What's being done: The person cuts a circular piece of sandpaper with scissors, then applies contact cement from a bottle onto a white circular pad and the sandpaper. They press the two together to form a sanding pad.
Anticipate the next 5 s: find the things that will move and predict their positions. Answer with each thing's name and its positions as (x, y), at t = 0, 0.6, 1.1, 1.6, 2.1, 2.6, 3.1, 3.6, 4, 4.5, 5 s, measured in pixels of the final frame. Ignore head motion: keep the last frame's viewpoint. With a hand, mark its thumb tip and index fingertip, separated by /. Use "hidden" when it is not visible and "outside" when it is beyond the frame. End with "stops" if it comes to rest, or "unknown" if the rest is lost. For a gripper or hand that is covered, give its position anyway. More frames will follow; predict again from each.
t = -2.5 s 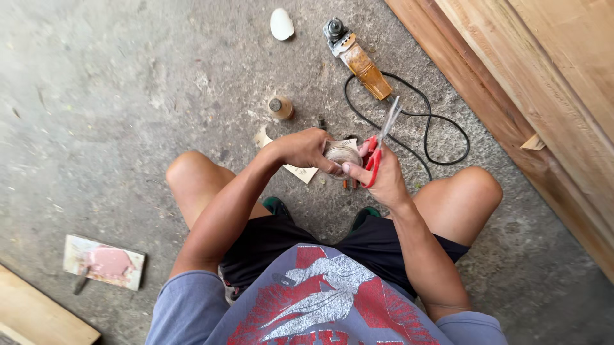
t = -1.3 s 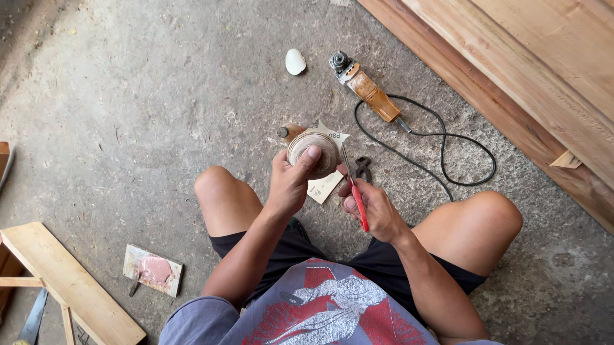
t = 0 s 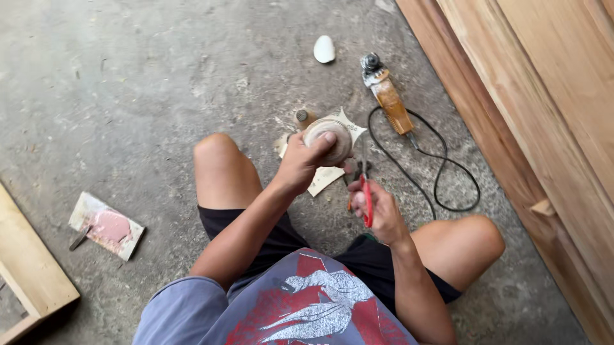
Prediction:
round white sanding pad: (327, 142) (341, 158) (380, 107) (367, 125) (360, 118) (364, 122) (367, 126) (365, 125) (368, 130) (370, 132) (370, 137)
red-handled scissors: (365, 187) (364, 192) (402, 144) (385, 157) (380, 150) (385, 155) (387, 157) (388, 158) (391, 161) stops
small rounded sandpaper piece: (342, 127) (358, 146) (401, 95) (384, 110) (376, 105) (380, 109) (384, 112) (383, 111) (385, 117) (387, 119) (388, 125)
left hand: (330, 137)/(342, 140) (347, 156)/(353, 153) (385, 102)/(393, 105) (369, 123)/(379, 123) (364, 116)/(373, 115) (368, 120)/(378, 119) (372, 123)/(381, 123) (371, 122)/(381, 120) (373, 129)/(380, 131) (373, 132)/(381, 136) (374, 136)/(382, 140)
right hand: (359, 196)/(351, 192) (357, 200)/(347, 195) (393, 148)/(384, 155) (379, 160)/(372, 166) (372, 151)/(367, 160) (376, 155)/(371, 166) (381, 156)/(375, 169) (377, 160)/(377, 172) (380, 163)/(381, 174) stops

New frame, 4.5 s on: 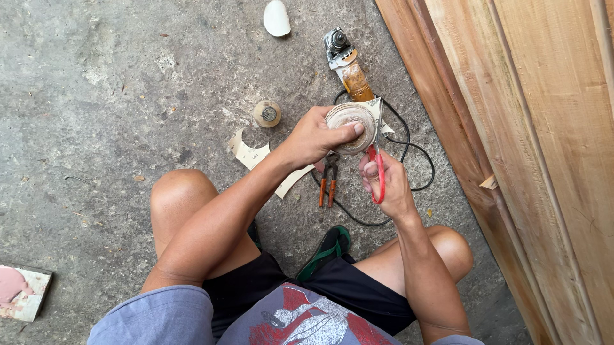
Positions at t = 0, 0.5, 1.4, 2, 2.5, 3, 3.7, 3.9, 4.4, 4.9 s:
round white sanding pad: (350, 127) (351, 133) (346, 143) (344, 148) (338, 155) (319, 111) (279, 60) (268, 61) (242, 59) (237, 64)
red-handled scissors: (376, 159) (378, 163) (376, 168) (376, 171) (375, 175) (403, 143) (333, 149) (337, 140) (329, 143) (333, 145)
small rounded sandpaper piece: (370, 111) (372, 118) (370, 132) (368, 139) hidden hidden hidden hidden hidden hidden
left hand: (358, 129)/(361, 130) (359, 134)/(363, 135) (354, 147)/(355, 145) (352, 153)/(351, 152) (345, 164)/(344, 160) (325, 122)/(327, 120) (291, 62)/(285, 38) (276, 53)/(275, 38) (240, 40)/(244, 24) (245, 34)/(243, 35)
right hand: (369, 164)/(362, 171) (368, 166)/(364, 170) (369, 173)/(367, 181) (368, 178)/(369, 186) (364, 182)/(368, 189) (386, 148)/(389, 153) (332, 146)/(336, 142) (334, 136)/(337, 130) (330, 138)/(332, 136) (251, 113)/(265, 88)

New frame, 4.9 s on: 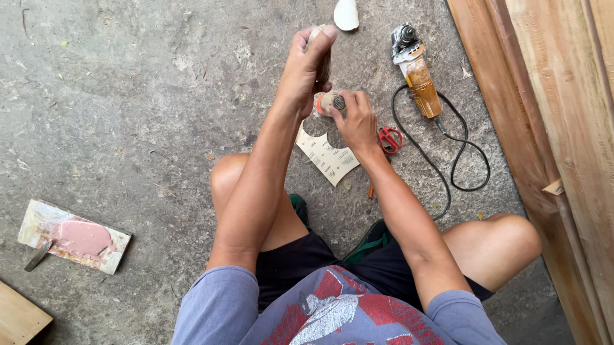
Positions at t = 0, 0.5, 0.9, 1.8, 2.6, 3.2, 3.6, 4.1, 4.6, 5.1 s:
round white sanding pad: (319, 53) (324, 69) (314, 90) (311, 101) (347, 87) (397, 90) (397, 85) (418, 85) (438, 81) (442, 74)
contact cement bottle with orange label: (327, 103) (355, 104) (375, 105) (380, 102) outside (507, 87) (501, 79) (519, 76) (579, 55) outside
black bottle cap: (339, 102) (363, 103) (375, 104) hidden hidden (543, 90) (534, 83) (551, 84) outside outside
left hand: (336, 24)/(326, 26) (355, 57)/(318, 48) (340, 71)/(306, 71) (332, 77)/(310, 82) (337, 53)/(355, 66) (376, 62)/(418, 67) (375, 68)/(414, 60) (395, 65)/(433, 69) (409, 65)/(446, 67) (409, 57)/(454, 68)
right hand: (321, 100)/(337, 78) (344, 102)/(350, 78) (349, 93)/(357, 74) (340, 96)/(379, 71) (550, 123)/(581, 74) (486, 101)/(512, 59) (499, 84)/(501, 55) (536, 74)/(523, 53) (601, 62)/(578, 34) outside

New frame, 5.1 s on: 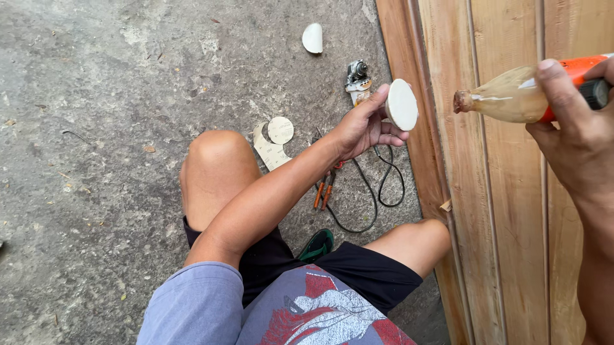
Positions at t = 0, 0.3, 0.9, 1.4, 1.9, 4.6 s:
round white sanding pad: (402, 104) (401, 102) (391, 96) (378, 104) (381, 112) (361, 73)
contact cement bottle with orange label: (542, 92) (560, 105) (559, 144) (501, 115) (475, 108) hidden
black bottle cap: (593, 94) outside outside (529, 122) (480, 118) hidden
left hand: (382, 85)/(408, 102) (379, 81)/(410, 100) (370, 73)/(404, 79) (362, 71)/(402, 89) (369, 79)/(401, 106) (338, 32)/(381, 67)
right hand: (536, 113)/(553, 75) (535, 128)/(563, 73) (523, 181)/(570, 112) (517, 126)/(503, 97) (486, 116)/(463, 90) unknown

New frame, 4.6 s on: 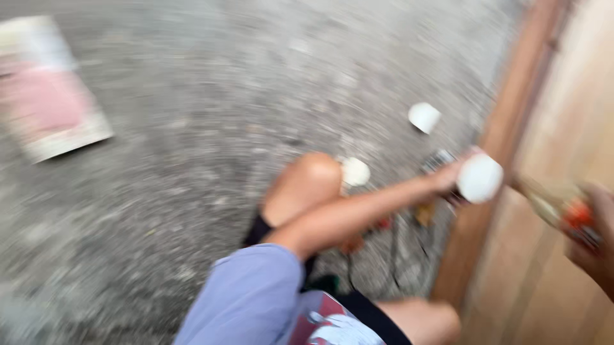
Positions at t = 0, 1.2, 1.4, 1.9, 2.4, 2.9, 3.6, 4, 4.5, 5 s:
round white sanding pad: (479, 178) (439, 184) (399, 164) (383, 180) (368, 195) (356, 245) hidden hidden hidden hidden
contact cement bottle with orange label: hidden (578, 321) (524, 310) (477, 288) (445, 266) (423, 240) (408, 222) (412, 222) (401, 223) (447, 246)
black bottle cap: hidden hidden hidden hidden hidden hidden (431, 249) (434, 249) (440, 267) (502, 278)
left hand: (480, 137)/(499, 184) (461, 161)/(466, 178) (429, 155)/(426, 158) (352, 167)/(367, 150) (416, 197)/(404, 203) (406, 246)/(404, 229) (398, 227)/(399, 196) (404, 229)/(404, 197) (395, 222)/(395, 201) (403, 249)/(417, 220)

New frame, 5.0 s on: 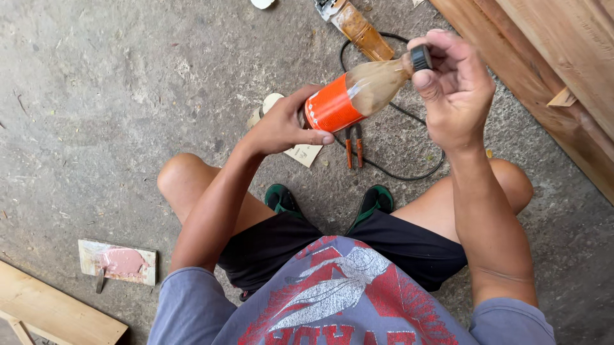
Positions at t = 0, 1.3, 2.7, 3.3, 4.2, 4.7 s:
round white sanding pad: hidden (364, 131) (370, 126) (460, 247) outside outside
red-handled scissors: (346, 101) (346, 101) (354, 134) (440, 241) outside outside
contact cement bottle with orange label: (349, 97) (270, 98) (251, 128) (244, 121) outside hidden
black bottle cap: (420, 58) (229, 63) (236, 71) (323, 67) hidden hidden
small rounded sandpaper piece: (272, 103) (272, 103) (272, 103) (365, 107) hidden hidden
sandpaper sheet with curved cutouts: (303, 150) (303, 150) (303, 150) (310, 138) outside outside
left hand: (330, 143)/(330, 95) (243, 59)/(238, 49) (247, 63)/(247, 68) (304, 98)/(302, 96) unknown
right hand: (416, 81)/(425, 45) (366, 92)/(386, 77) (343, 112)/(358, 106) (336, 102)/(339, 105) outside outside

